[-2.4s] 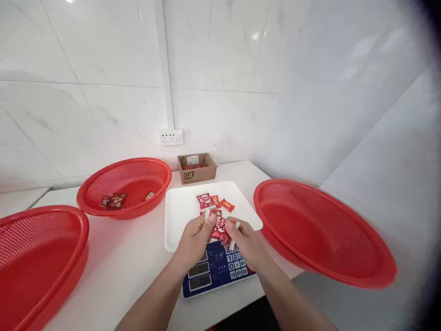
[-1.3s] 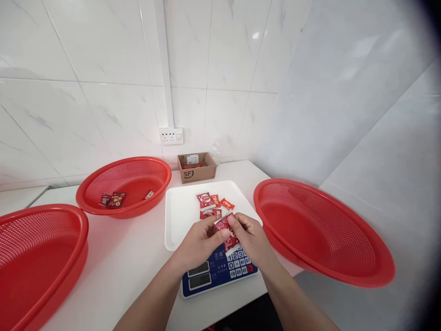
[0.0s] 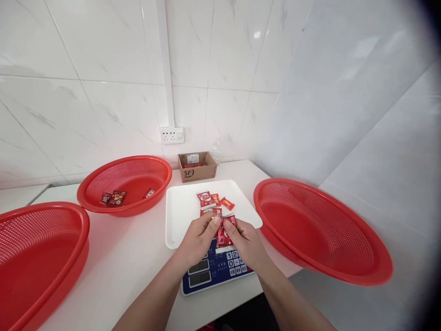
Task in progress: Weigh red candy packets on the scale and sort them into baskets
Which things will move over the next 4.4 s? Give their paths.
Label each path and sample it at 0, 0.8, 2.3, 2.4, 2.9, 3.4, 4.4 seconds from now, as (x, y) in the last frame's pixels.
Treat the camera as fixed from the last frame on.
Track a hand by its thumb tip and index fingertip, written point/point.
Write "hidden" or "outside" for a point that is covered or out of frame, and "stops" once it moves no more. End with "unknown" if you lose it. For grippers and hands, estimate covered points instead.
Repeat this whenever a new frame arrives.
red candy packet with white round logo: (225, 234) (227, 240) (208, 214) (209, 214) (218, 220) (218, 225) (218, 224)
left hand: (221, 216)/(219, 231) (231, 232)/(220, 241) (201, 202)/(199, 218) (201, 201)/(203, 216) (217, 210)/(219, 225) (219, 213)/(228, 226) (214, 211)/(222, 225)
right hand: (224, 219)/(219, 232) (226, 220)/(220, 237) (212, 211)/(209, 216) (216, 208)/(215, 222) (221, 211)/(220, 226) (221, 215)/(218, 229) (222, 212)/(214, 221)

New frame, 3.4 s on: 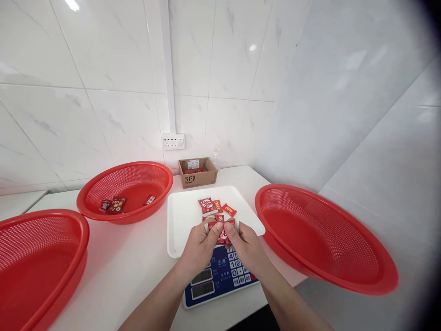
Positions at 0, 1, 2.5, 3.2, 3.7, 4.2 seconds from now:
red candy packet with white round logo: (223, 233) (222, 231) (223, 233) (222, 229) (222, 224) (224, 224)
left hand: (223, 220)/(232, 233) (218, 218)/(226, 233) (220, 219)/(222, 237) (211, 213)/(216, 231) stops
right hand: (225, 222)/(222, 237) (226, 219)/(217, 228) (228, 219)/(217, 224) (233, 217)/(228, 244) (236, 214)/(230, 226) (238, 212)/(232, 226)

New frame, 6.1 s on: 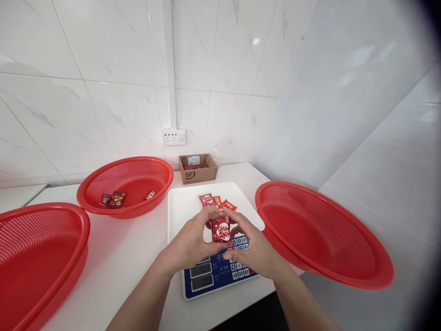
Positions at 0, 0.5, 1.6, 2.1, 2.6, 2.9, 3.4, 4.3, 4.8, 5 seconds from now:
red candy packet with white round logo: (221, 229) (223, 231) (224, 234) (224, 234) (223, 226) (227, 224) (223, 226) (226, 221) (226, 226) (226, 226)
left hand: (225, 245)/(224, 213) (224, 247)/(225, 213) (219, 240)/(224, 231) (216, 238)/(223, 229) (216, 234)/(221, 220) (227, 240)/(228, 216) (224, 222)/(221, 225) (225, 229)/(224, 210) (228, 230)/(225, 218) (229, 228)/(226, 220)
right hand: (223, 253)/(221, 209) (231, 240)/(227, 218) (226, 242)/(222, 224) (225, 241)/(222, 225) (226, 242)/(229, 203) (227, 228)/(220, 226) (223, 230)/(219, 227) (233, 219)/(232, 203) (232, 221)/(228, 220) (231, 222)/(227, 221)

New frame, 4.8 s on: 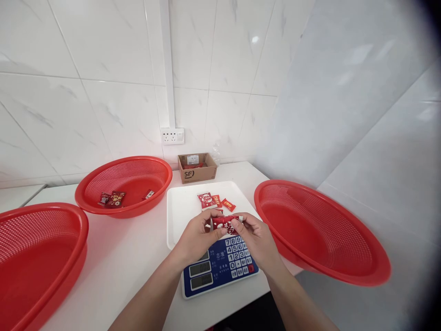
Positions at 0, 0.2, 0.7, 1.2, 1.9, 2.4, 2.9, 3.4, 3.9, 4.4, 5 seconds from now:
red candy packet with white round logo: (225, 224) (225, 224) (224, 226) (226, 226) (226, 223) (221, 221) (215, 221) (216, 222) (224, 219) (222, 222) (223, 225)
left hand: (227, 229)/(224, 217) (228, 227)/(226, 219) (226, 226)/(225, 224) (229, 226)/(225, 225) (222, 217)/(223, 215) (213, 212)/(217, 214) (225, 222)/(221, 216) (220, 218)/(219, 220) (218, 214)/(218, 210) (216, 213)/(213, 218) (217, 214)/(213, 219)

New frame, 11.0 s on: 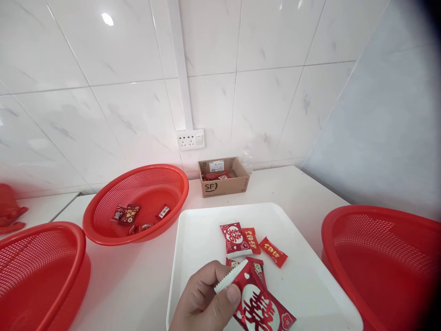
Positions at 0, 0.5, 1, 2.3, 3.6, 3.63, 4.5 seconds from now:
red candy packet with white round logo: hidden (240, 274) outside (243, 303) (219, 282) (218, 281) (217, 272)
dark red candy packet: (249, 270) hidden hidden (257, 256) (262, 287) (262, 286) (242, 289)
small orange-red candy packet: (273, 251) (273, 251) (273, 251) (273, 251) (254, 268) (253, 266) hidden

